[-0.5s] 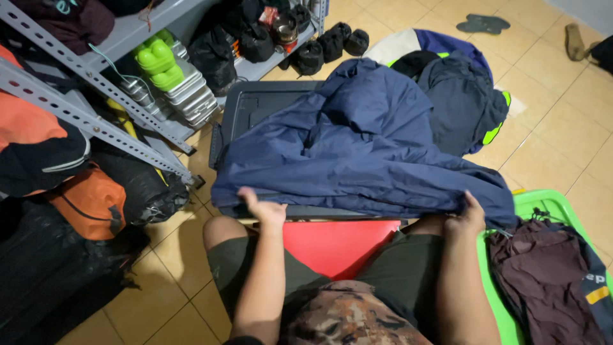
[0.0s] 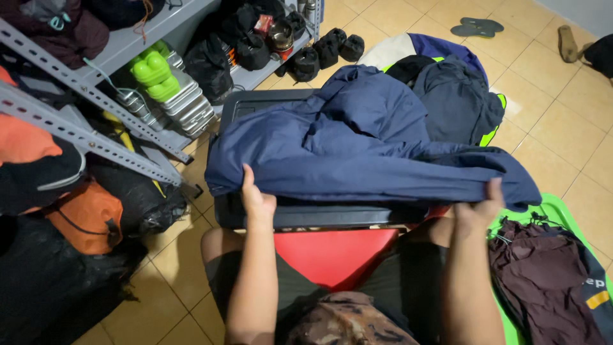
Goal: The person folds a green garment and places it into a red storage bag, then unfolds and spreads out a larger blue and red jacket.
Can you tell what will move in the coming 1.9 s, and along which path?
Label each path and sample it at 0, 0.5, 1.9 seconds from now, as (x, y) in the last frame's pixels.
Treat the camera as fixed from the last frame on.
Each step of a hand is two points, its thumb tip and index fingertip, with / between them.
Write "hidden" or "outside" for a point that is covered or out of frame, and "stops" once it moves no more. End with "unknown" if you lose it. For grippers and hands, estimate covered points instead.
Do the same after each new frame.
navy blue jacket: (359, 149) (352, 119) (324, 136)
left hand: (250, 164)/(254, 164) (258, 144)/(265, 141) (232, 178)/(223, 182)
right hand: (497, 173)/(488, 174) (447, 139)/(441, 140) (419, 171)/(420, 176)

